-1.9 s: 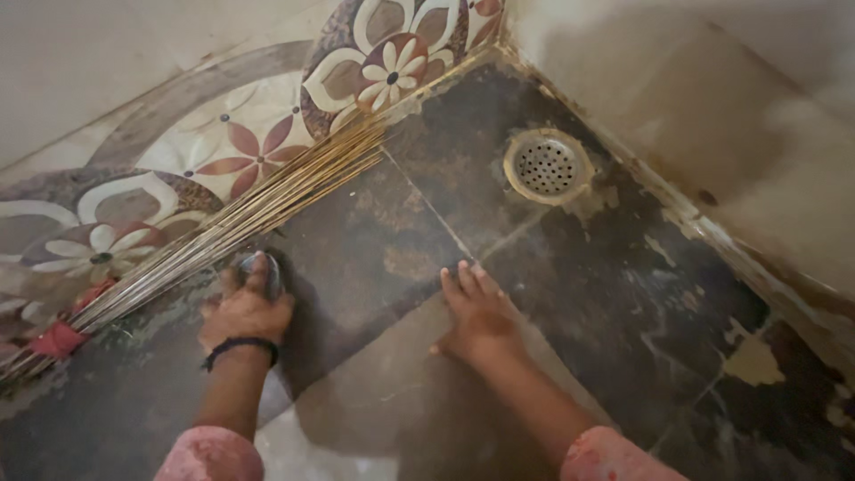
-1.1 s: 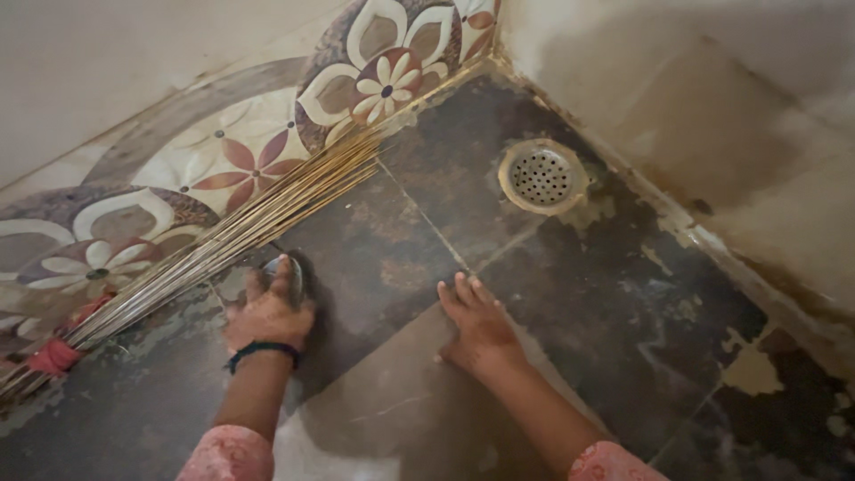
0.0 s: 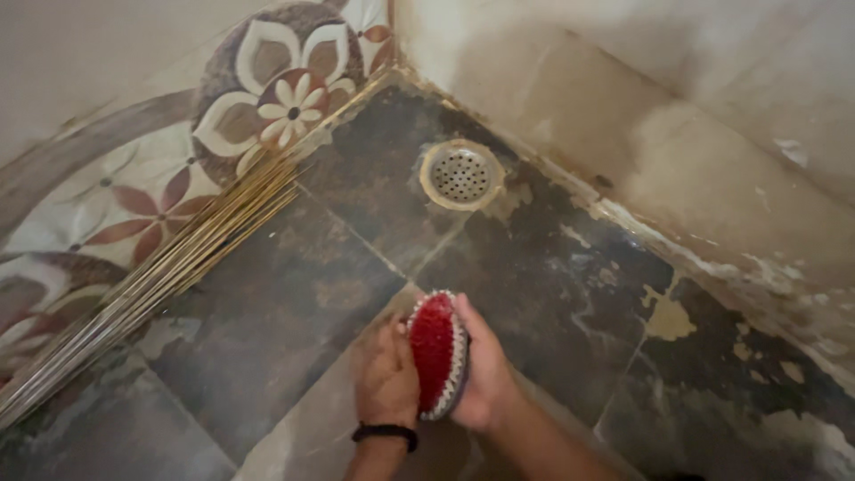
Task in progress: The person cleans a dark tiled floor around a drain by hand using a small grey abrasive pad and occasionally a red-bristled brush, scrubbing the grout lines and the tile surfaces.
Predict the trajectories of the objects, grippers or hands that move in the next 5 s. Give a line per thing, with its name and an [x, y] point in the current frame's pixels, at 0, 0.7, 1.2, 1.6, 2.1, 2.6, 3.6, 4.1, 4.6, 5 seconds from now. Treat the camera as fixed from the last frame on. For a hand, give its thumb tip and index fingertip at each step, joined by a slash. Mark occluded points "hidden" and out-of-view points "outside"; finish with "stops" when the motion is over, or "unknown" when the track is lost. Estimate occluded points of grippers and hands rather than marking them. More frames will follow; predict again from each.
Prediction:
grey scrub brush with red and white bristles: [437, 355] [496, 266] [426, 320] [436, 309] [448, 268] [397, 348] [395, 226] [378, 328] [366, 242] [348, 261]
left hand: [397, 329]/[395, 321] [387, 381]/[354, 303] [375, 379]/[362, 296] [381, 376]/[363, 288] [354, 341]/[362, 288] [310, 325]/[349, 305] [301, 380]/[324, 335] [309, 356]/[333, 315] [291, 366]/[323, 326] [268, 367]/[301, 319]
right hand: [463, 301]/[417, 307] [462, 280]/[481, 237] [439, 362]/[400, 303] [465, 363]/[416, 323] [459, 303]/[419, 265] [427, 382]/[378, 350] [408, 248]/[372, 226] [403, 360]/[358, 338] [373, 269]/[341, 238] [370, 293]/[322, 269]

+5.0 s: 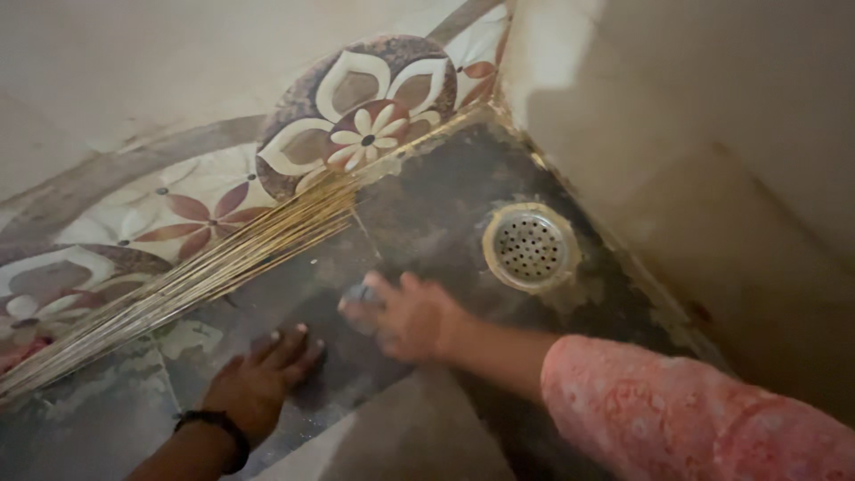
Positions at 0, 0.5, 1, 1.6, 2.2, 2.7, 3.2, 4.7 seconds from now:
grey scrub brush with red and white bristles: [374, 306] [342, 304] [269, 334] [174, 386] [276, 333] [299, 374] [353, 297] [344, 340]
stick broom tied with red cloth: [158, 302] [143, 312] [115, 339] outside outside stops
left hand: [267, 387]/[314, 345] [210, 299]/[193, 249] [195, 312]/[194, 299] outside [213, 377]/[231, 322] [261, 379]/[256, 327] [259, 388]/[276, 355] [226, 412]/[260, 377]
right hand: [386, 347]/[345, 307] [343, 344]/[317, 292] [271, 380]/[247, 318] [172, 439]/[141, 376] [294, 367]/[250, 331] [317, 416]/[276, 382] [358, 335]/[331, 293] [351, 378]/[319, 334]

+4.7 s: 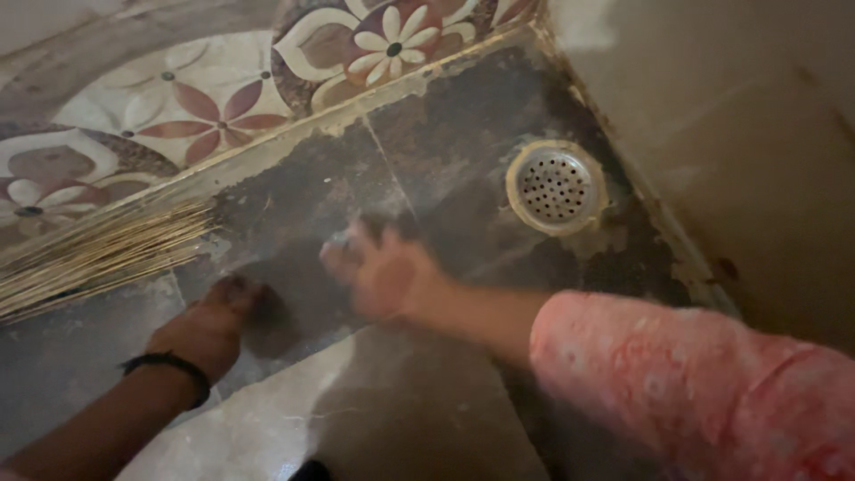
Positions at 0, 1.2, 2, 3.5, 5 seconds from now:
grey scrub brush with red and white bristles: [355, 257] [279, 305] [241, 241] [324, 184] [385, 139]
left hand: [229, 316]/[264, 285] [205, 305]/[224, 275] [186, 238]/[200, 208] [248, 250]/[289, 207] [288, 239]/[338, 206]
right hand: [360, 295]/[329, 248] [304, 349]/[248, 311] [250, 275]/[216, 235] [331, 238]/[305, 178] [374, 184]/[367, 125]

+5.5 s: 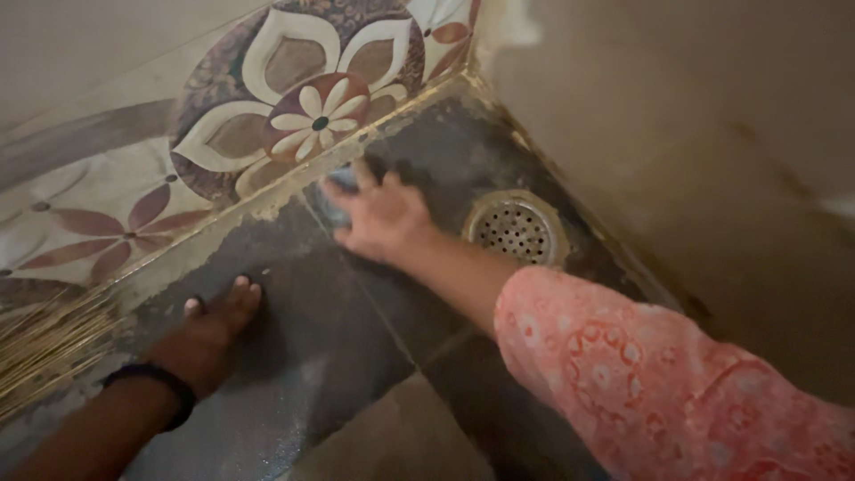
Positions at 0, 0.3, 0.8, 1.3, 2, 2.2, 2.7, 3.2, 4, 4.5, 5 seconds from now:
grey scrub brush with red and white bristles: [347, 198] [304, 215] [424, 221] [433, 339] [532, 384] [584, 322] [575, 360] [631, 349] [638, 355] [577, 447] [631, 407]
left hand: [212, 343]/[261, 288] [215, 334]/[255, 287] [309, 350]/[320, 305] [353, 371]/[372, 327] [394, 381]/[436, 350] [407, 368]/[453, 342] [430, 382]/[478, 348] [431, 381]/[478, 351] [429, 379]/[475, 350] [428, 411]/[480, 386] [454, 399]/[492, 386]
right hand: [336, 238]/[322, 180] [294, 259]/[280, 200] [416, 260]/[402, 204] [441, 380]/[406, 329] [542, 428]/[500, 367] [570, 367]/[552, 306] [566, 411]/[544, 340] [613, 389]/[605, 322] [620, 395]/[614, 326] outside/[555, 418] [617, 443]/[608, 380]

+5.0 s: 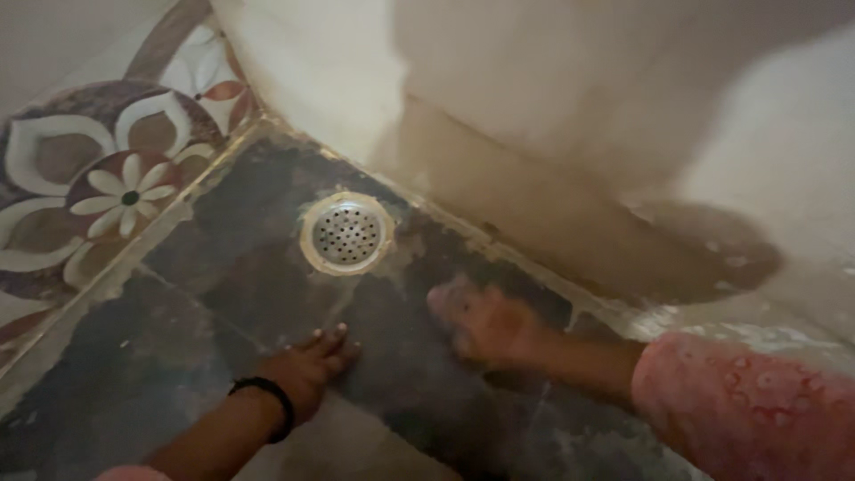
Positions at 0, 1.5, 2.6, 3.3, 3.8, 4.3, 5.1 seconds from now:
grey scrub brush with red and white bristles: [461, 310] [415, 288] [342, 266] [346, 247] [343, 251] [335, 251] [360, 270]
left hand: [322, 372]/[357, 348] [287, 367]/[311, 346] [272, 373]/[296, 332] [260, 360]/[298, 318] [264, 357]/[298, 315] [259, 347]/[301, 312] [251, 352]/[298, 315]
right hand: [463, 342]/[436, 298] [418, 321]/[388, 281] [328, 296]/[327, 250] [344, 277]/[327, 233] [333, 284]/[321, 236] [317, 277]/[321, 231] [370, 309]/[331, 260]

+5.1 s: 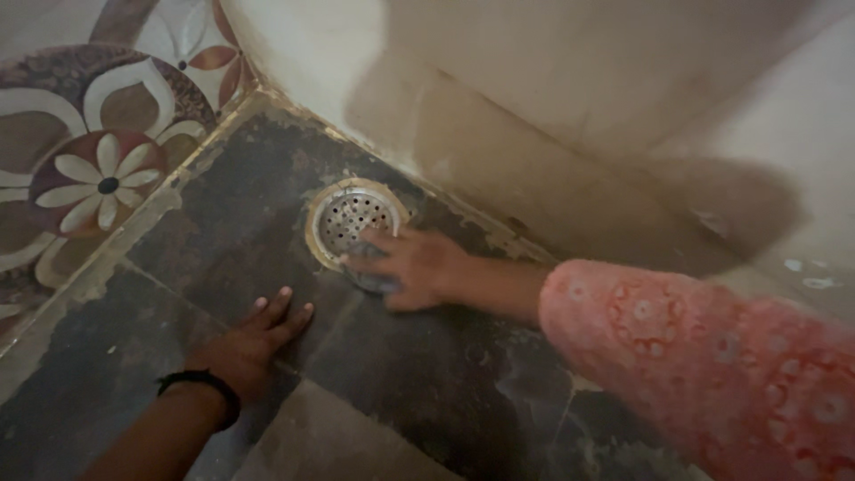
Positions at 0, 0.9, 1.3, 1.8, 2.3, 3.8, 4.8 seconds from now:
grey scrub brush with red and white bristles: [377, 266] [292, 219] [288, 250] [258, 324] [273, 360] [233, 431] [232, 429]
left hand: [259, 350]/[308, 311] [199, 381]/[219, 331] [194, 380]/[212, 333] [162, 381]/[177, 363] [143, 393]/[169, 372] [71, 388]/[158, 384] [124, 394]/[175, 385]
right hand: [387, 309]/[347, 255] [289, 266]/[270, 210] [298, 287]/[259, 239] [249, 371]/[223, 314] [237, 342]/[244, 371] [264, 387]/[248, 336] [242, 423]/[230, 391]

